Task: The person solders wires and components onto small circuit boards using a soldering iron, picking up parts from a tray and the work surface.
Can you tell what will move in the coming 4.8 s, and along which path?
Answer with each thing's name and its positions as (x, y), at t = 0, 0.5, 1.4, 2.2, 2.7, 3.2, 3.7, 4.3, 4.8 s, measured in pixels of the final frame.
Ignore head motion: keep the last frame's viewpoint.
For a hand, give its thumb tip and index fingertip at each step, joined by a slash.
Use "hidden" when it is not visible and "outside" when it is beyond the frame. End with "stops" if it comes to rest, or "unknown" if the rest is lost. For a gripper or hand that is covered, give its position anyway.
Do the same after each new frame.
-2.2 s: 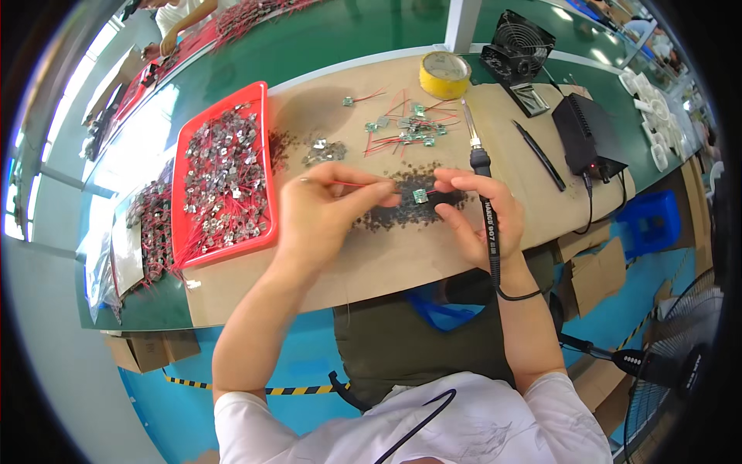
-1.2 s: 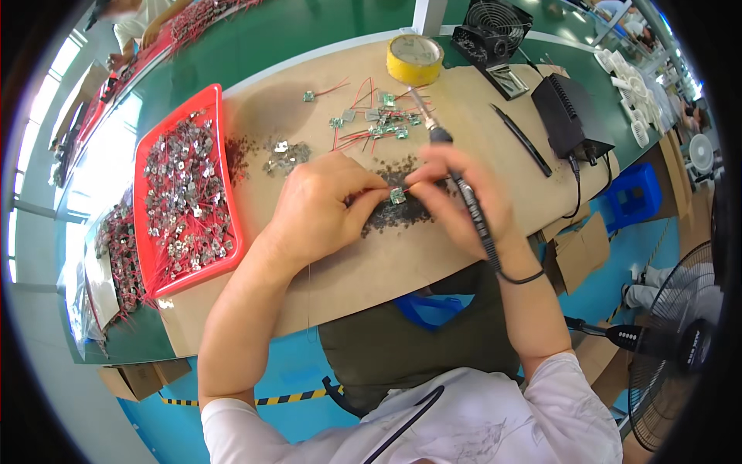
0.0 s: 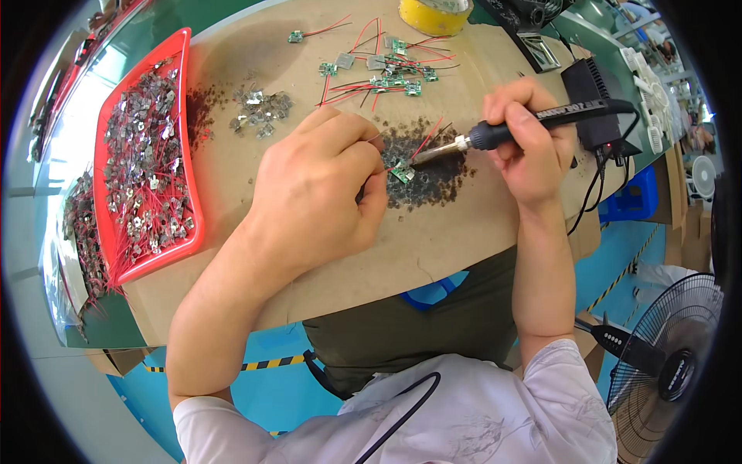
black soldering iron: (516, 126) (522, 210) (501, 213) (504, 212) (506, 212) (501, 212) (521, 213) (496, 157) (466, 158)
left hand: (368, 174)/(370, 169) (377, 185)/(378, 189) (378, 183)/(382, 188) unknown
right hand: (500, 101)/(487, 119) (516, 187)/(512, 188) (479, 198)/(489, 196) unknown

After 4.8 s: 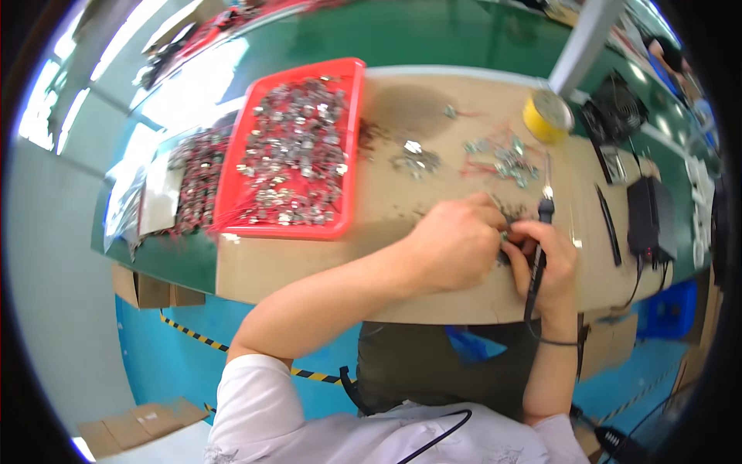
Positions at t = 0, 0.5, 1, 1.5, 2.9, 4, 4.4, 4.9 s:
black soldering iron: (543, 238) (541, 228) (546, 231) (546, 234) (563, 235) (560, 284) stops
wire with metal contact: hidden hidden hidden (271, 100) (471, 235) hidden hidden hidden
left hand: (490, 242)/(489, 239) (298, 117)/(291, 112) (300, 125)/(291, 125) (274, 111)/(264, 109) (489, 232)/(489, 227) (485, 240)/(485, 242) stops
right hand: (507, 245)/(516, 230) (510, 235)/(520, 221) (518, 231)/(526, 222) (520, 232)/(527, 225) (536, 232)/(547, 205) (550, 273)/(551, 265) stops

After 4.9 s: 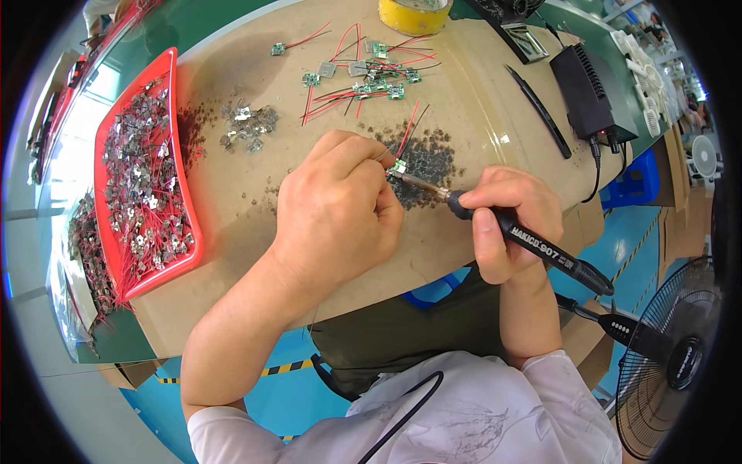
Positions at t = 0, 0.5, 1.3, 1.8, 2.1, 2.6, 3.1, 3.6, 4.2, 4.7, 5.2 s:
black soldering iron: (494, 217) (492, 218) (491, 222) (514, 162) (393, 156) (410, 145) (643, 96) (528, 62) (328, 25) (452, 79) (482, 155)
small green circuit board with leads: (278, 49) (278, 49) (278, 49) (278, 49) (278, 49) (278, 49) (278, 49) (278, 49) (281, 48) (367, 98) (392, 164)
left hand: (376, 187)/(375, 191) (378, 188)/(376, 191) (376, 188)/(377, 192) (381, 183)/(381, 186) (366, 190)/(366, 192) (369, 185)/(366, 180) (372, 175)/(366, 157) (412, 214)/(411, 206) (410, 215)/(392, 216) (349, 138)/(328, 90) (386, 181)/(388, 143)
right hand: (475, 207)/(472, 199) (471, 208)/(470, 199) (473, 213)/(474, 204) (481, 163)/(486, 132) (399, 166)/(381, 138) (406, 159)/(398, 143) (627, 68)/(636, 57) (510, 62)/(503, 39) (320, 36)/(303, 22) (428, 86)/(410, 75) (439, 146)/(439, 139)

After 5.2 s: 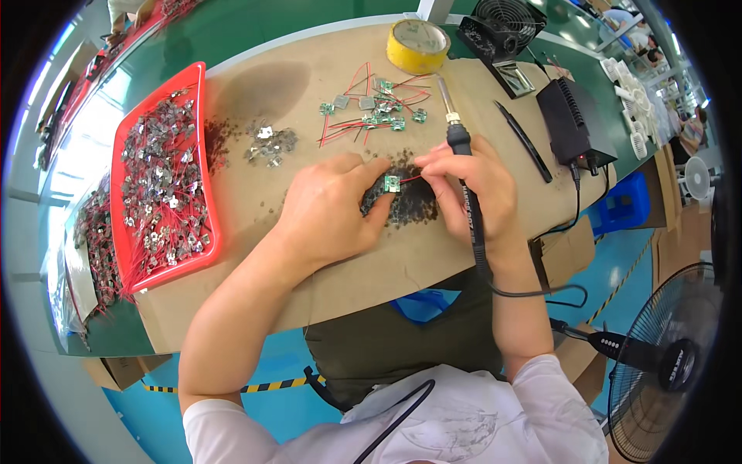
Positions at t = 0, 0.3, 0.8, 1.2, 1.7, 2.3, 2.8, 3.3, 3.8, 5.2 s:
black soldering iron: (467, 176) (463, 178) (443, 182) (431, 188) (467, 187) (496, 219) (487, 217) (484, 218) (483, 219) (488, 223)
thin solder wire: hidden hidden hidden hidden (343, 178) (362, 203) (363, 205) (363, 205) (363, 206) (370, 205)
left hand: (385, 199)/(388, 166) (385, 197)/(388, 177) (374, 195)/(383, 169) (363, 156)/(353, 145) (361, 164)/(348, 161) (370, 192)/(367, 194) (370, 196)/(368, 197) (370, 197)/(368, 198) (371, 196)/(370, 196) (377, 194)/(377, 194)
right hand: (432, 170)/(431, 163) (431, 176)/(431, 168) (415, 181)/(411, 175) (397, 195)/(403, 179) (427, 187)/(437, 155) (477, 210)/(470, 196) (467, 211)/(461, 199) (463, 211)/(456, 199) (462, 211)/(456, 201) (470, 215)/(465, 206)

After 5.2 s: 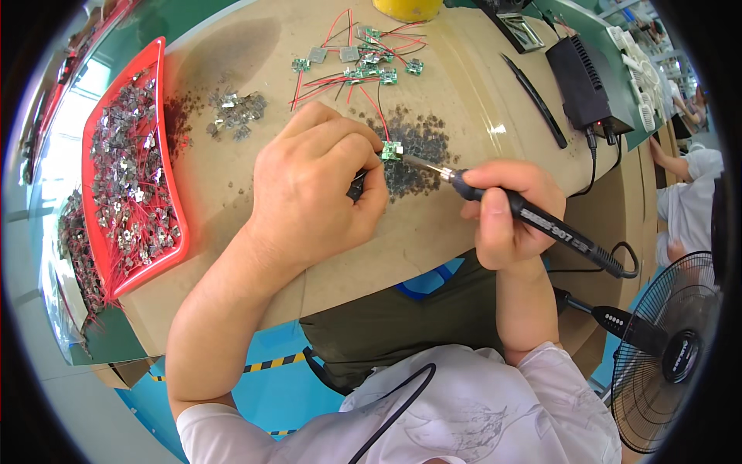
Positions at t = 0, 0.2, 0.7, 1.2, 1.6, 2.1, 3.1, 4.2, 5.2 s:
black soldering iron: (504, 198) (527, 191) (507, 144) (495, 149) (490, 149) (491, 156) (514, 137) (511, 186) (507, 185)
red wire with metal contact: hidden hidden hidden hidden hidden (152, 133) (326, 107) hidden hidden
thin solder wire: (358, 176) (349, 166) hidden hidden hidden hidden hidden (378, 140) (379, 140)
left hand: (366, 163)/(366, 163) (358, 150)/(357, 153) (73, 122)/(86, 95) (123, 188)/(117, 180) (156, 153)/(149, 152) (146, 140)/(139, 128) (356, 94)/(350, 75) (370, 170)/(367, 172) (370, 168)/(370, 171)
right hand: (482, 187)/(476, 176) (503, 177)/(494, 161) (483, 140)/(475, 117) (470, 140)/(460, 119) (464, 140)/(456, 123) (464, 145)/(459, 127) (485, 137)/(491, 100) (483, 166)/(487, 154) (476, 164)/(477, 153)

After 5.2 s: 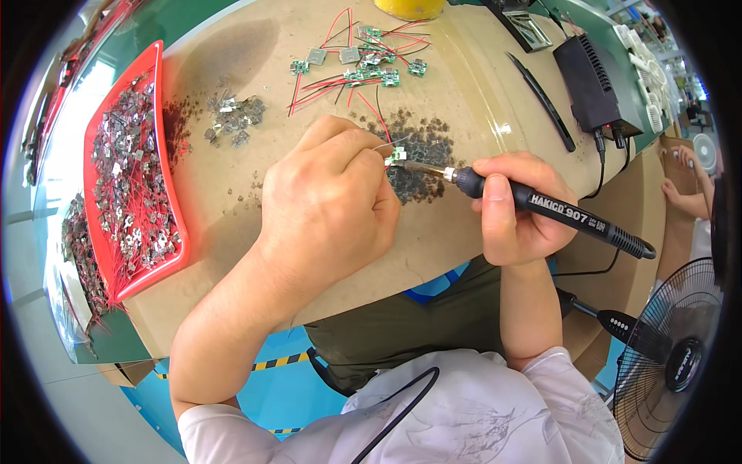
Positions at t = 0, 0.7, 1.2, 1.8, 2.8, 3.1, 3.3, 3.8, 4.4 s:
black soldering iron: (512, 194) (512, 195) (515, 197) (509, 198) (491, 146) (507, 146) (496, 141) (497, 142) (491, 151)
right hand: (481, 172)/(483, 160) (480, 176)/(480, 165) (483, 177)/(483, 166) (479, 179)/(479, 169) (452, 139)/(458, 111) (471, 138)/(465, 118) (471, 135)/(462, 116) (470, 134)/(464, 116) (462, 135)/(461, 120)

